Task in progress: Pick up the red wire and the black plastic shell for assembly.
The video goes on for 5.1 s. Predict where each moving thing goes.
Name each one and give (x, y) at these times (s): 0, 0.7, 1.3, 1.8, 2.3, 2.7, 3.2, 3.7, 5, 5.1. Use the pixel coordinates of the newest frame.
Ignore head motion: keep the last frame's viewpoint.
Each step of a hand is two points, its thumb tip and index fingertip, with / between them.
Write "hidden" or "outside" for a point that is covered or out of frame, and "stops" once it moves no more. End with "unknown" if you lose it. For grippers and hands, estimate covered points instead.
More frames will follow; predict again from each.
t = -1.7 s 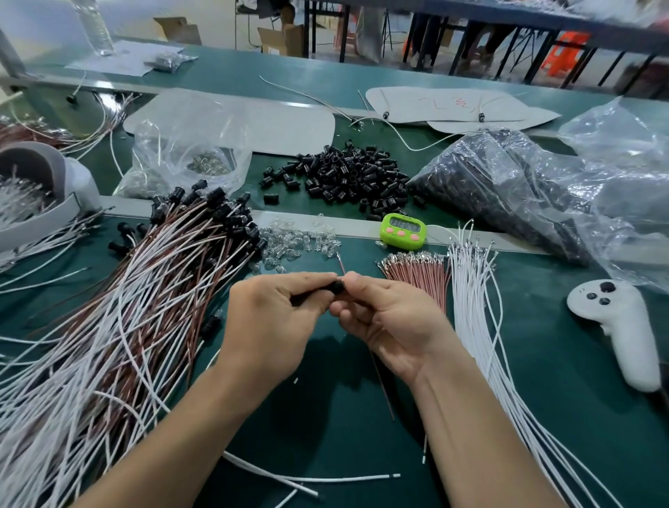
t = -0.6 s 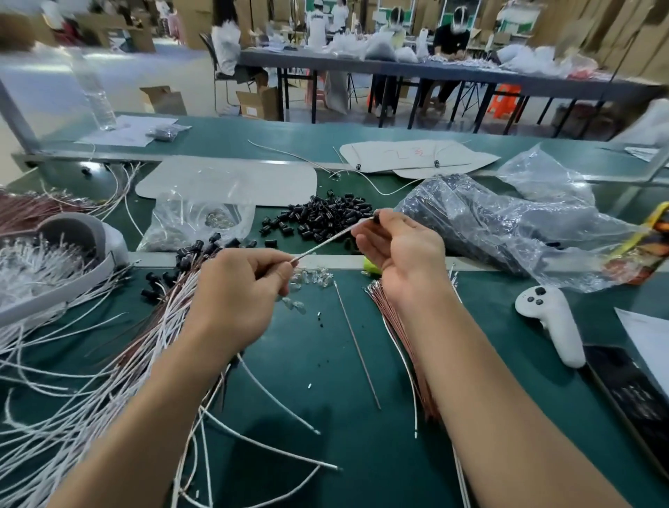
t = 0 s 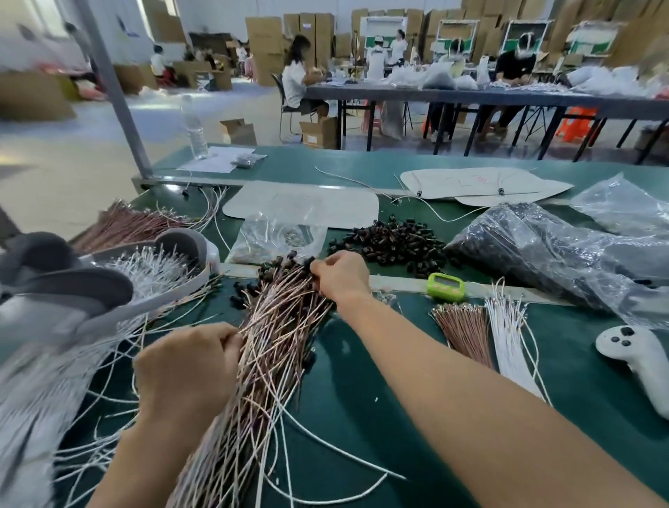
red wire: (436, 363) (436, 363) (440, 339) (443, 321) (472, 303) (484, 285) (496, 283) (490, 290) (480, 291) (480, 291)
black plastic shell: hidden hidden hidden (411, 268) (402, 279) (394, 289) (399, 303) (406, 318) stops
left hand: (243, 341)/(239, 343) (360, 314)/(347, 281) (394, 287)/(395, 266) (409, 271)/(419, 270) (405, 267)/(409, 272) (390, 279)/(398, 270) (398, 329)/(404, 307) (406, 328)/(414, 313) (407, 327)/(410, 302) (408, 328)/(410, 303)
right hand: (313, 265)/(316, 273) (410, 299)/(417, 306) (408, 354)/(413, 339) (409, 339)/(423, 344) (445, 321)/(443, 315) (442, 302)/(445, 300) (441, 308)/(450, 302) (424, 308)/(434, 307) (421, 303)/(420, 309) (420, 307)/(421, 313)

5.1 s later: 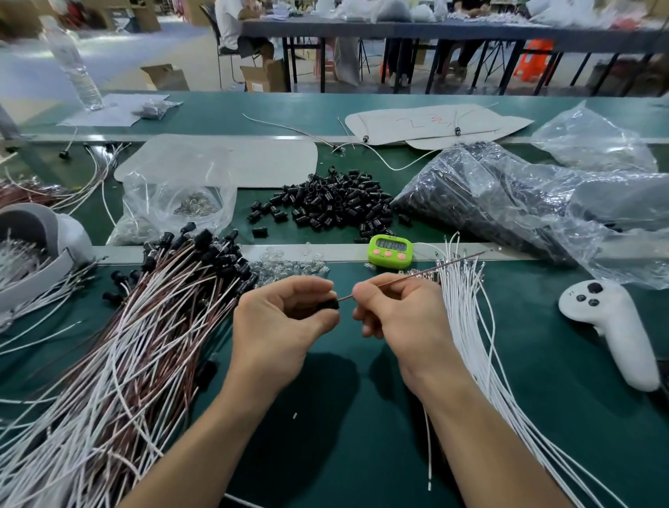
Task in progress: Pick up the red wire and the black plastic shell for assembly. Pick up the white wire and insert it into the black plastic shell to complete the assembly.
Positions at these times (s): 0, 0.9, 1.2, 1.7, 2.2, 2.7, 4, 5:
red wire: (408, 277) (351, 310) (329, 333) (315, 363) (308, 386) (308, 389) (290, 406) (280, 388)
black plastic shell: (328, 305) (311, 336) (349, 294) (338, 312) (340, 309) (341, 311) (330, 302) (304, 281)
white wire: hidden hidden hidden hidden hidden hidden (496, 335) (317, 298)
left hand: (338, 315)/(335, 284) (305, 319)/(323, 292) (346, 323)/(352, 311) (345, 323)/(346, 308) (346, 325)/(343, 317) (347, 324)/(345, 325) (346, 304)/(343, 295) (317, 286)/(319, 295)
right hand: (352, 286)/(350, 296) (391, 264)/(391, 264) (335, 309)/(341, 294) (324, 322)/(327, 298) (324, 319)/(329, 294) (330, 318)/(332, 302) (495, 281)/(488, 298) (318, 333)/(326, 344)

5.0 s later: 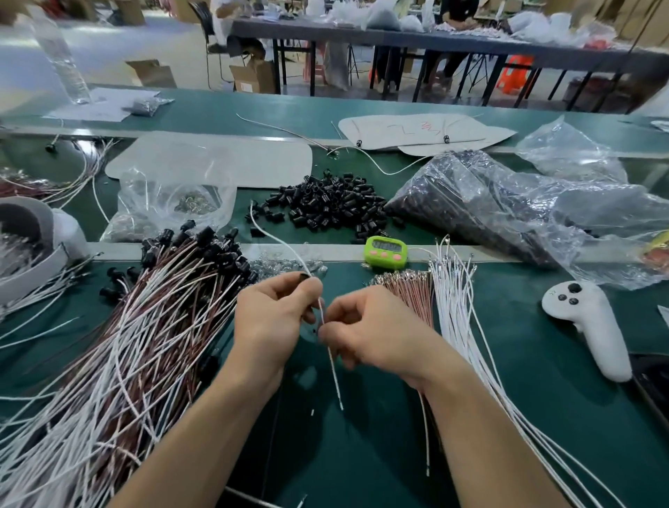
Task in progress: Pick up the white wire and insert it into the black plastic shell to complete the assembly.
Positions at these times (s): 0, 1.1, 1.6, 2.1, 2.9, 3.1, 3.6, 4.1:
red wire: (282, 382) (278, 399) (274, 402) (301, 384) (271, 338) (323, 359) (323, 379) (320, 388)
black plastic shell: (305, 279) (338, 312) (339, 313) (318, 286) (229, 238) (306, 272) (334, 294) (339, 302)
white wire: (318, 295) (384, 226) (378, 226) (313, 267) (323, 284) (351, 286) (346, 270) (366, 283)
left hand: (318, 284)/(320, 292) (350, 320)/(350, 309) (350, 322)/(349, 310) (331, 287)/(336, 286) (232, 240)/(244, 243) (326, 283)/(325, 272) (354, 309)/(350, 287) (360, 313)/(354, 285)
right hand: (319, 329)/(327, 340) (366, 275)/(371, 269) (362, 282)/(367, 276) (323, 305)/(324, 317) (453, 306)/(467, 270) (350, 308)/(352, 235) (335, 307)/(375, 221) (328, 312)/(333, 318)

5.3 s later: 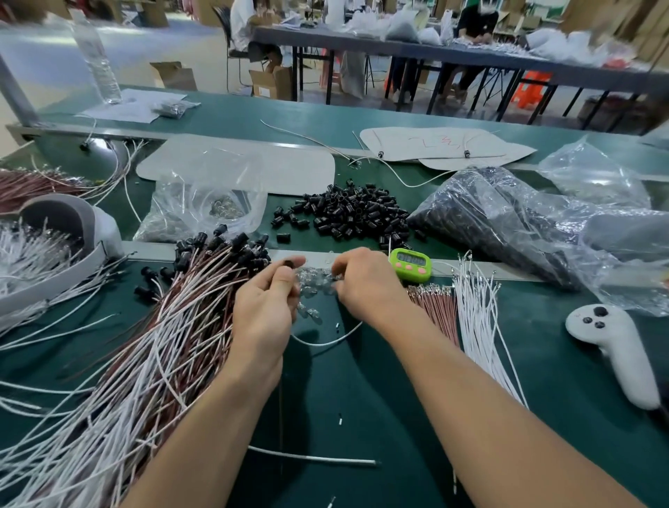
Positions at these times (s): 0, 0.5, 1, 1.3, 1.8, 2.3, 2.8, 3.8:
red wire: (281, 382) (283, 383) (298, 383) (304, 381) (298, 384) (308, 393) (308, 390) (301, 390)
black plastic shell: (287, 265) (328, 281) (358, 298) (359, 305) (361, 311) (361, 323) (363, 318) (362, 316)
white wire: (355, 329) (358, 330) (369, 329) (371, 331) (370, 330) (372, 339) stops
small clear bulb: (334, 278) (353, 286) (379, 298) (378, 302) (373, 310) (381, 316) (383, 313) (373, 315)
left hand: (285, 269)/(306, 260) (324, 289)/(324, 281) (359, 302)/(365, 293) (352, 305)/(367, 297) (354, 312)/(366, 305) (363, 317)/(372, 321) (362, 312)/(372, 313) (359, 322)/(366, 313)
right hand: (344, 282)/(332, 278) (356, 280)/(346, 283) (381, 301)/(382, 296) (382, 303)/(383, 299) (375, 308)/(373, 305) (379, 314)/(383, 309) (390, 311)/(390, 305) (379, 312)/(378, 312)

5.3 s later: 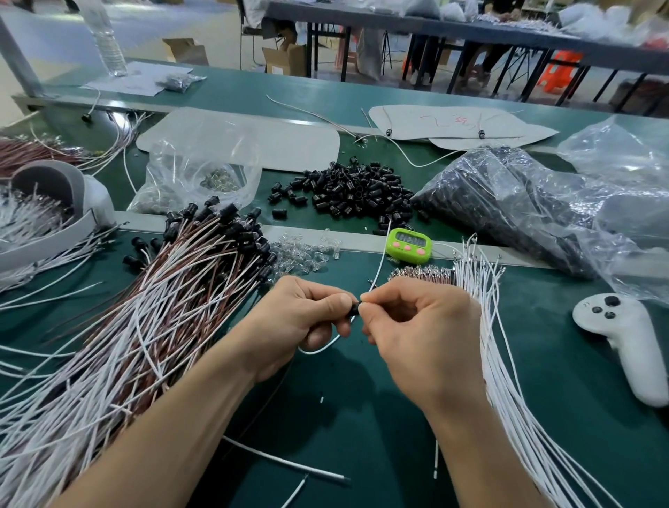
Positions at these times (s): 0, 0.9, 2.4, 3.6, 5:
red wire: (284, 375) (285, 376) hidden hidden (114, 220)
black plastic shell: (353, 309) (354, 305) (353, 295) (362, 310) (56, 35)
white wire: (347, 326) (352, 322) (372, 329) (363, 332) (167, 273)
small clear bulb: (360, 305) (361, 301) (367, 293) hidden hidden
left hand: (352, 299)/(358, 317) (347, 300)/(359, 308) (350, 304)/(363, 295) (364, 327)/(369, 309) (90, 47)/(92, 61)
right hand: (362, 303)/(360, 291) (362, 305)/(362, 302) (370, 294)/(370, 289) (364, 312)/(371, 303) (102, 289)/(57, 357)

